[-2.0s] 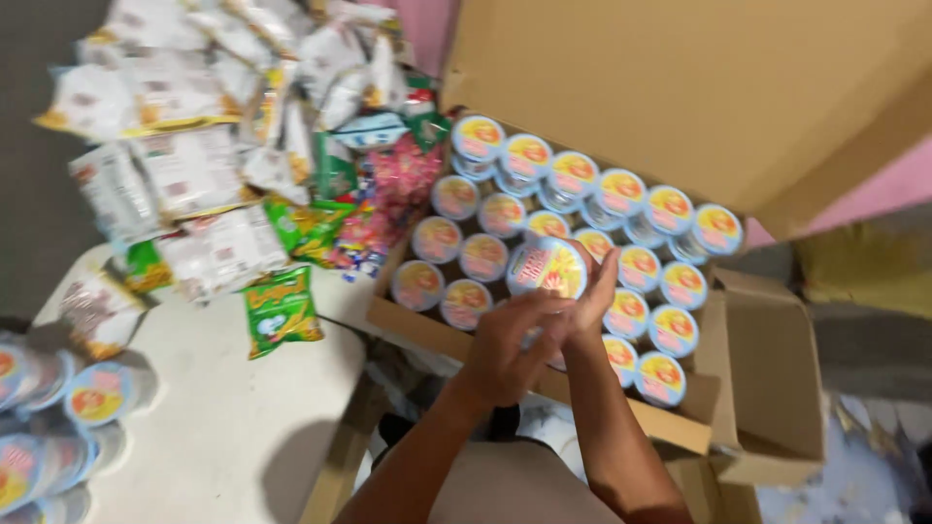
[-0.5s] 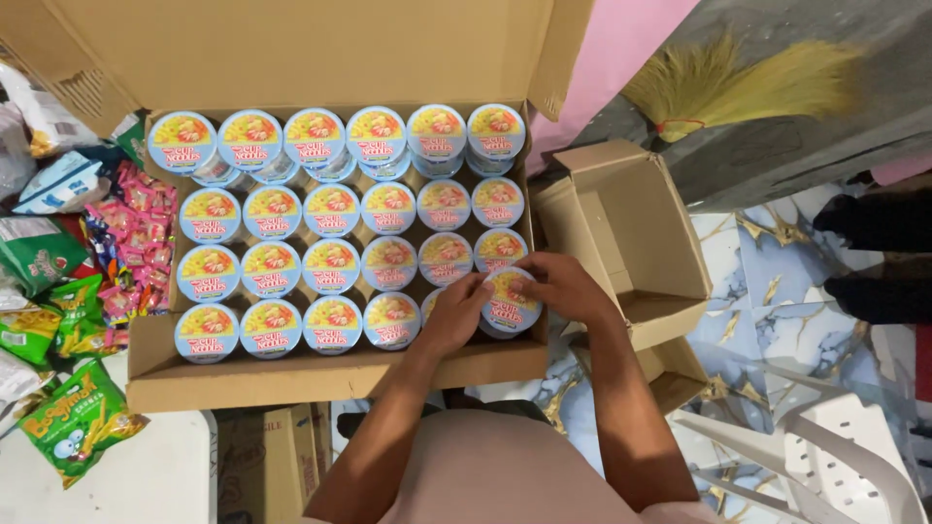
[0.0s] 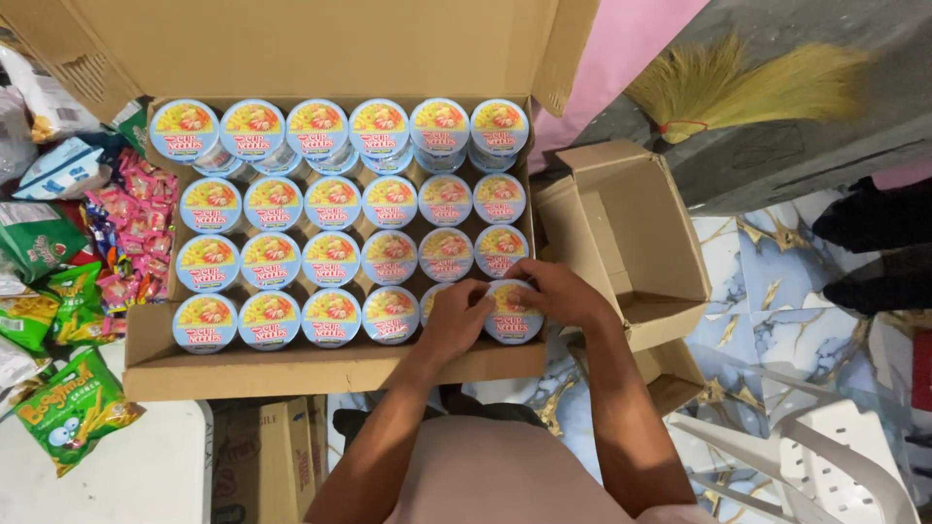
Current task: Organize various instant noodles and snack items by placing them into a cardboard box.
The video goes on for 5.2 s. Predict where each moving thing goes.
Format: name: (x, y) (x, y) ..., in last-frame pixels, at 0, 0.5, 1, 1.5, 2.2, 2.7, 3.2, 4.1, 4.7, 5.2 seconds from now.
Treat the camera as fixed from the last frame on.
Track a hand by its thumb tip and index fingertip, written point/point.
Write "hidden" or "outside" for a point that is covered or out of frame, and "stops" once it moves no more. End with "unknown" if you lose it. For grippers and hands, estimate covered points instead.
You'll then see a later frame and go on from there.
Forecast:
light blue noodle cup: (513, 311) (480, 295) stops
left hand: (492, 298)/(487, 287) (453, 285)/(452, 290) (258, 382)/(283, 400) outside outside outside outside outside outside outside
right hand: (513, 298)/(509, 280) (497, 274)/(502, 262) (312, 322)/(311, 319) outside outside outside outside outside outside outside

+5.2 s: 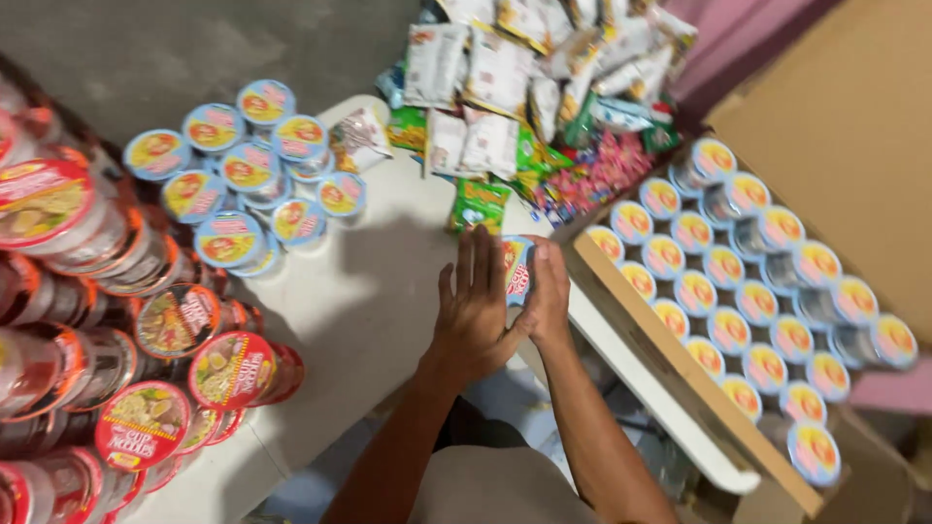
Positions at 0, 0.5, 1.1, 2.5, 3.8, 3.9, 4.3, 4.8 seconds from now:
light blue noodle cup: (513, 271) (613, 333) (795, 407) (762, 417) (771, 413) stops
left hand: (536, 315)/(493, 243) (586, 355)/(594, 352) (778, 419)/(778, 371) (752, 421)/(740, 377) (662, 314)/(654, 298) (617, 307)/(608, 292) (462, 312)/(461, 303) (388, 306)/(392, 297)
right hand: (545, 249)/(521, 246) (632, 332)/(639, 313) (812, 428)/(817, 405) (809, 465)/(811, 440) (659, 302)/(632, 294) (615, 295)/(591, 291) (469, 299)/(452, 304) (399, 289)/(392, 297)

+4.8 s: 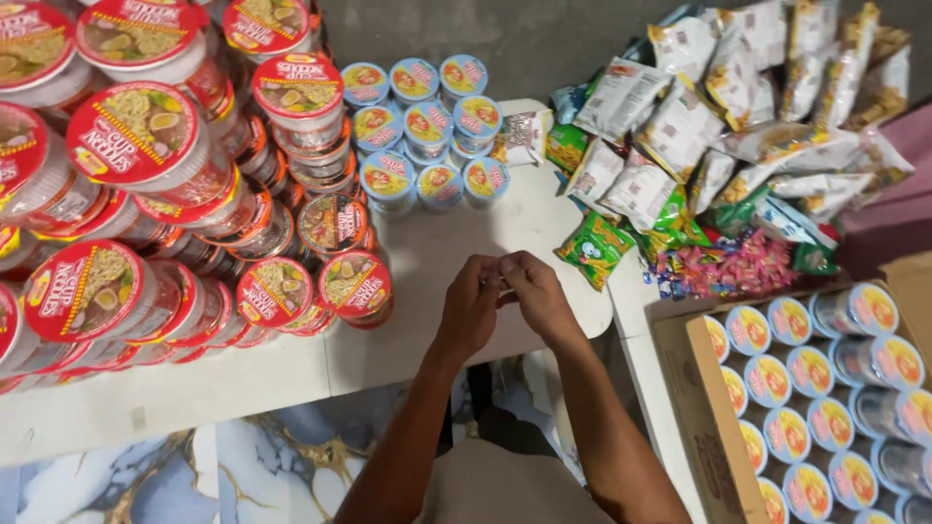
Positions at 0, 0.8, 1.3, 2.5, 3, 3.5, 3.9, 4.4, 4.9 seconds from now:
light blue noodle cup: (476, 116) (476, 116) (469, 94) (569, 165) (669, 278) (787, 413) (844, 513) (780, 523) outside
left hand: (493, 272)/(499, 266) (475, 160)/(438, 140) (477, 142)/(446, 109) (537, 164)/(542, 158) (667, 273)/(646, 259) (783, 383)/(761, 380) outside/(874, 489) outside/(792, 486) outside/(820, 515)
right hand: (508, 264)/(496, 269) (502, 150)/(494, 150) (485, 115)/(492, 91) (592, 172)/(595, 149) (675, 289)/(703, 275) (828, 435)/(829, 431) outside outside outside

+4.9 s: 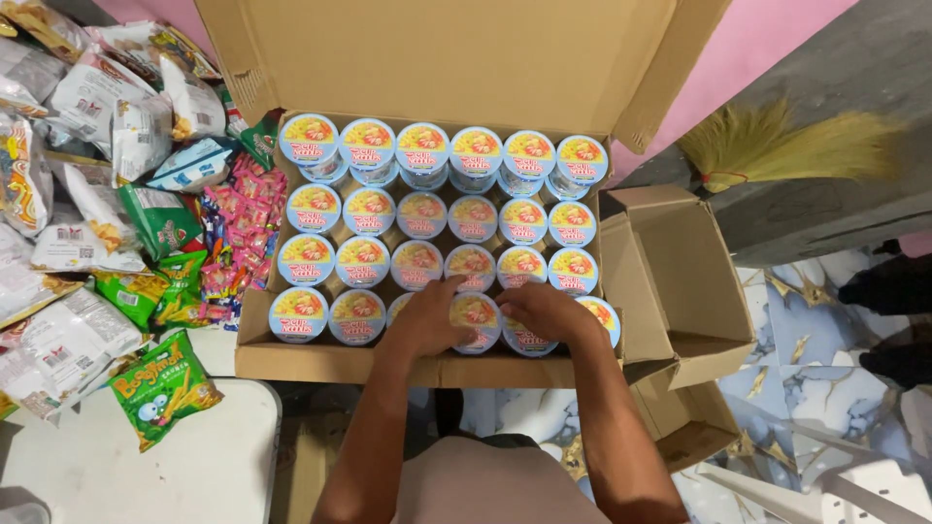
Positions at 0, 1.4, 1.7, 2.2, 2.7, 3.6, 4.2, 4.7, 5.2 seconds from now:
light blue noodle cup: (473, 322) (449, 316) stops
light blue noodle cup: outside outside outside outside outside outside outside outside (99, 422)
left hand: (473, 337)/(460, 284) (254, 349)/(248, 348) (108, 521)/(23, 500) outside outside outside outside outside (77, 486)/outside
right hand: (506, 312)/(500, 303) (274, 337)/(268, 334) (150, 430)/(110, 448) outside outside outside outside outside (113, 417)/(98, 381)

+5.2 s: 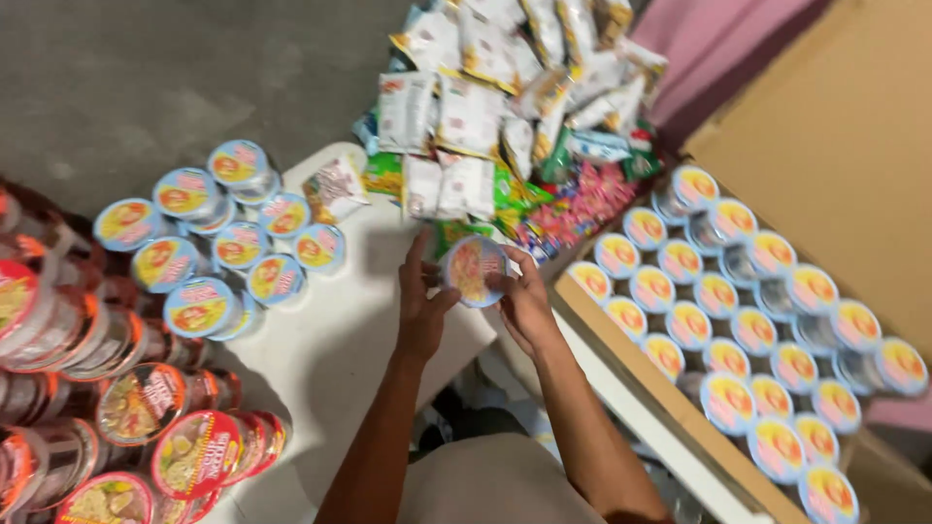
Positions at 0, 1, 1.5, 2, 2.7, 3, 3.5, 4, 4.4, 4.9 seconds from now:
light blue noodle cup: (476, 271) (709, 362) (684, 365) (679, 372) (693, 364) (690, 374) (689, 373) (697, 385) stops
left hand: (454, 298)/(423, 239) (692, 349)/(692, 328) (671, 351)/(675, 334) (671, 362)/(672, 343) (692, 362)/(685, 323) (681, 372)/(681, 336) (668, 378)/(674, 350) (672, 366)/(694, 317) (551, 326)/(540, 289) (392, 307)/(361, 288)
right hand: (495, 278)/(498, 248) (728, 369)/(739, 375) (702, 368)/(704, 353) (698, 374)/(699, 356) (703, 367)/(704, 347) (704, 363)/(712, 338) (701, 367)/(699, 349) (693, 342)/(690, 332) (569, 302)/(562, 300) (413, 278)/(410, 277)

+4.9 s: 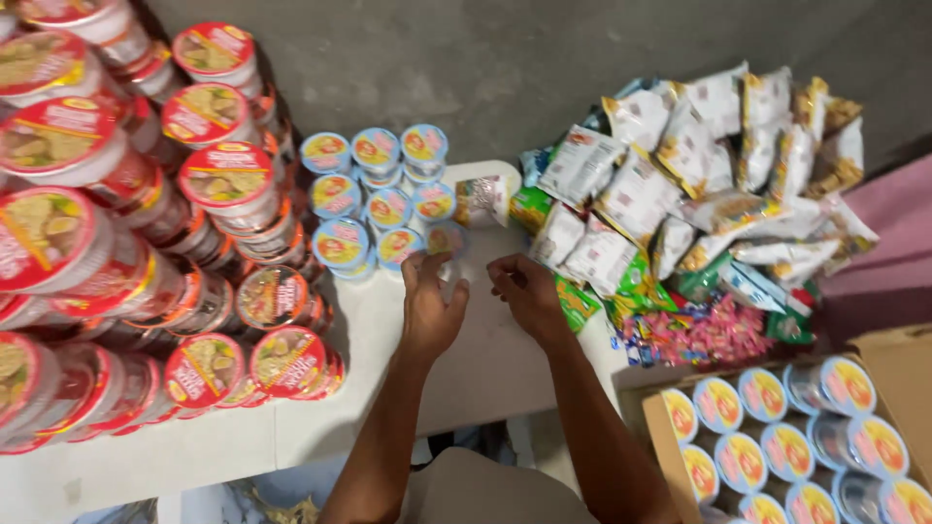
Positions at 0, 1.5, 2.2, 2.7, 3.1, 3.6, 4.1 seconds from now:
light blue noodle cup: (424, 144) (433, 143) (583, 231) (677, 314) (714, 350) (744, 344) (722, 375)
left hand: (464, 284)/(450, 253) (427, 147)/(421, 137) (588, 239)/(574, 196) (683, 299)/(686, 277) (728, 325)/(740, 248) (699, 453)/(704, 441) (706, 369)/(716, 311)
right hand: (495, 272)/(493, 271) (447, 148)/(460, 141) (609, 236)/(603, 250) (705, 336)/(679, 308) (750, 371)/(718, 336) (790, 358)/(756, 331) (742, 386)/(725, 358)

